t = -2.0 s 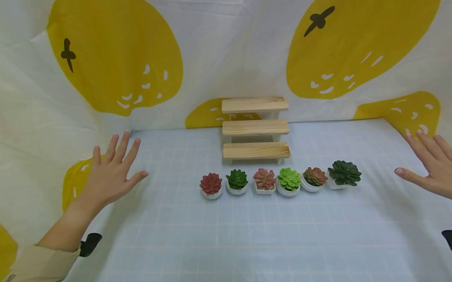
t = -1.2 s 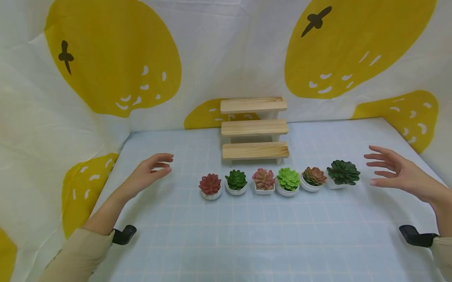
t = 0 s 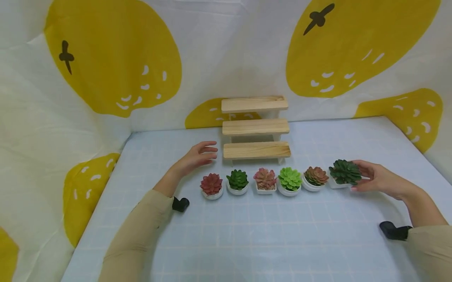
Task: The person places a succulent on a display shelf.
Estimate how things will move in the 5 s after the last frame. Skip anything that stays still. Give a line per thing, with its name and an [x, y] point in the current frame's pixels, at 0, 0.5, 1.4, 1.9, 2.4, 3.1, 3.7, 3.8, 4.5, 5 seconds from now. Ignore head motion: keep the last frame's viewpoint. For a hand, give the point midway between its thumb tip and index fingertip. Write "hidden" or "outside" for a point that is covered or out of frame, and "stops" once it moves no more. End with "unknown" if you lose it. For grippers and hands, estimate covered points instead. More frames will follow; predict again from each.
dark green succulent in square white pot: [344, 174] [344, 174] [348, 170] [351, 161] [352, 148] [342, 133] [331, 119] [328, 118] [306, 108] [286, 101]
left hand: [213, 149] [221, 150] stops
right hand: [351, 178] [348, 177] [353, 171] [357, 163] [357, 153] [346, 138] [336, 125] [333, 122] [309, 112] [289, 105]

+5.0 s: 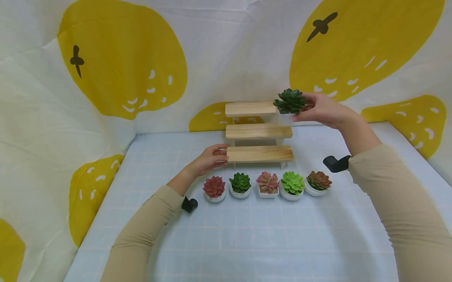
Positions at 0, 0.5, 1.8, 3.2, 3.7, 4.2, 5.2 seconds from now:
dark green succulent in square white pot: [289, 106] [268, 105] [245, 96] stops
right hand: [292, 109] [269, 108] [246, 99] [276, 91] [293, 99] [320, 108] [331, 160]

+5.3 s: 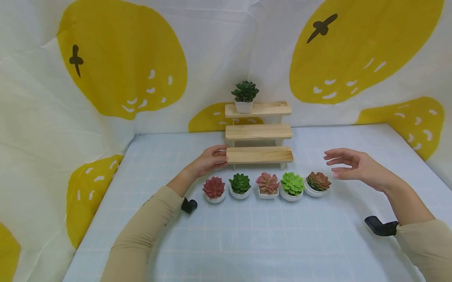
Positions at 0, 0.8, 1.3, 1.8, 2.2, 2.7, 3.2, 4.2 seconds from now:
red-green succulent in round white pot: [317, 184] [317, 184] [317, 184] [317, 185] [318, 184] [319, 179] [321, 171] [319, 138]
right hand: [331, 164] [325, 182] [319, 186] [317, 185] [317, 185] [319, 180] [320, 171] [319, 137]

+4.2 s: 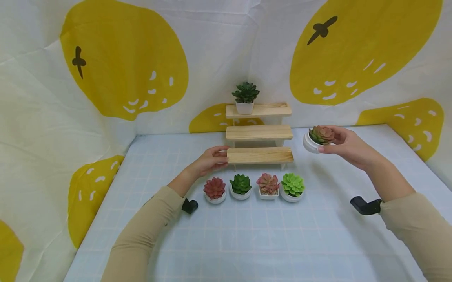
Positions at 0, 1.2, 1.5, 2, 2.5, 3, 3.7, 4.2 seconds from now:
red-green succulent in round white pot: [319, 139] [291, 106] [283, 103] [275, 102] stops
right hand: [319, 138] [290, 105] [282, 102] [274, 100] [271, 98] [272, 97] [283, 101] [292, 115]

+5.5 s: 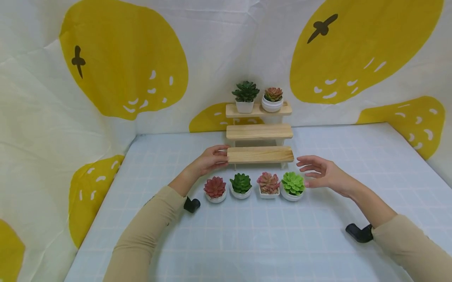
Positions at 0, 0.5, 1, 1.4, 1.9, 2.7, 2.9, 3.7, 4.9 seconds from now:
lime green succulent in round white pot: [292, 186] [292, 186] [293, 186] [293, 186] [294, 184] [296, 178] [297, 172] [284, 145] [256, 122]
right hand: [302, 173] [296, 185] [292, 189] [293, 190] [294, 187] [296, 179] [297, 174] [284, 146] [256, 124]

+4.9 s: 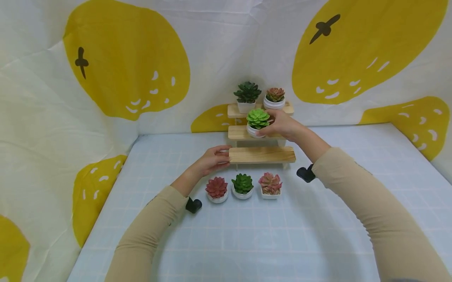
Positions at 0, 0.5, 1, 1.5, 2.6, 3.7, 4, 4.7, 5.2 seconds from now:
right hand: [258, 124] [253, 124] [252, 123] [254, 124] [282, 139] [275, 186] [274, 188] [273, 189] [275, 185]

